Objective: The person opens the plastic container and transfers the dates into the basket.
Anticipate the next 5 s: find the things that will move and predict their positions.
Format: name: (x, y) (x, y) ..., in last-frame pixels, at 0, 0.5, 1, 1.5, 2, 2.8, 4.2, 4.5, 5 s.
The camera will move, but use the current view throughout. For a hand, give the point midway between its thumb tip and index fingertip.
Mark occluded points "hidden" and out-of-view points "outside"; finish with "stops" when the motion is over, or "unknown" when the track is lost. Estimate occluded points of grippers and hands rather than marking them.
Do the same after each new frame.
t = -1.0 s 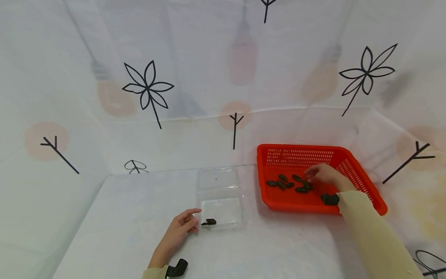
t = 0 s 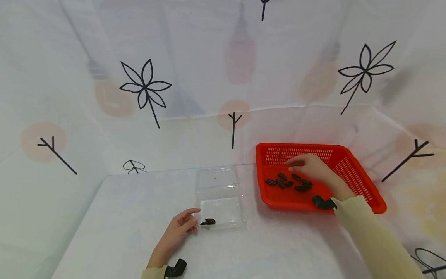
dark oval date: (210, 221) (210, 221) (210, 221) (210, 221) (210, 221) (211, 223) (225, 207) (239, 197) (272, 176)
right hand: (294, 169) (266, 179) (234, 193) (218, 208) (217, 223) (219, 225) (232, 209) (246, 199) (279, 178)

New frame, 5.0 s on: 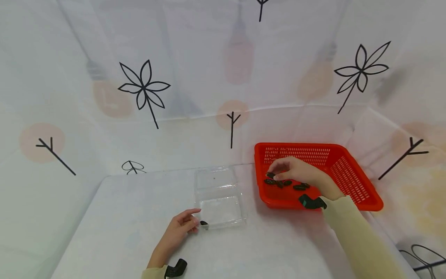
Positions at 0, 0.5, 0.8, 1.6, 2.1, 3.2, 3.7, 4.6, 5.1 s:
dark oval date: (270, 175) (302, 163) (308, 164) (309, 175) stops
dark oval date: (204, 223) (204, 223) (204, 223) (204, 223) (204, 223) (204, 223) (204, 223) (207, 223) (212, 217)
right hand: (278, 177) (308, 165) (315, 166) (318, 169) (309, 163) (248, 186) (217, 214) (215, 226) (219, 218)

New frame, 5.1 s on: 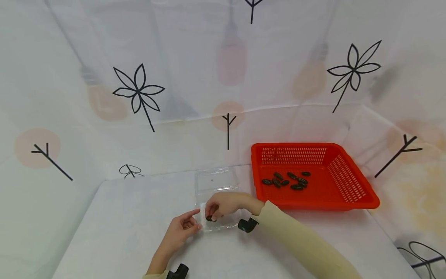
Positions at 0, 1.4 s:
dark oval date: (210, 219) (286, 169)
right hand: (216, 220) (292, 170)

